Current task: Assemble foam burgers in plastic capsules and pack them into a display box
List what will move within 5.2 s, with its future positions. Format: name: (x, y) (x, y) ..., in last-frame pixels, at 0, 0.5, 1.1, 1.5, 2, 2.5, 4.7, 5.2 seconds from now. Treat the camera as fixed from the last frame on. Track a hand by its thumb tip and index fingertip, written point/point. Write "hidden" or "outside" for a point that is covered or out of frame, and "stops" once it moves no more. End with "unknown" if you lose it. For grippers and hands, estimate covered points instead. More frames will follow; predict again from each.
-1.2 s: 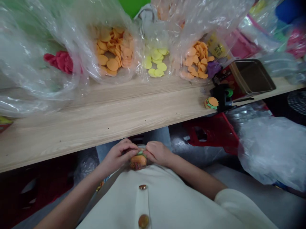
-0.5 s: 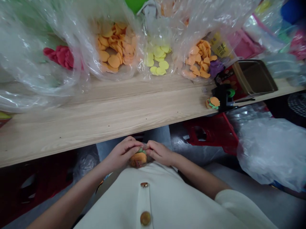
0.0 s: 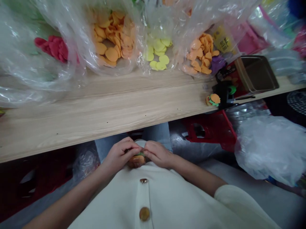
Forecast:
foam burger in clear plastic capsule: (137, 160) (144, 115) (160, 104) (160, 103) (160, 103) (159, 103) outside outside
left hand: (140, 149)/(142, 150) (141, 112)/(141, 104) (170, 103)/(167, 98) (172, 102)/(167, 95) (171, 101)/(167, 97) (169, 98)/(168, 96) outside unknown
right hand: (144, 153)/(149, 156) (149, 124)/(148, 126) (245, 101)/(240, 102) (240, 96)/(239, 98) (247, 102)/(242, 104) (222, 108)/(215, 109) unknown

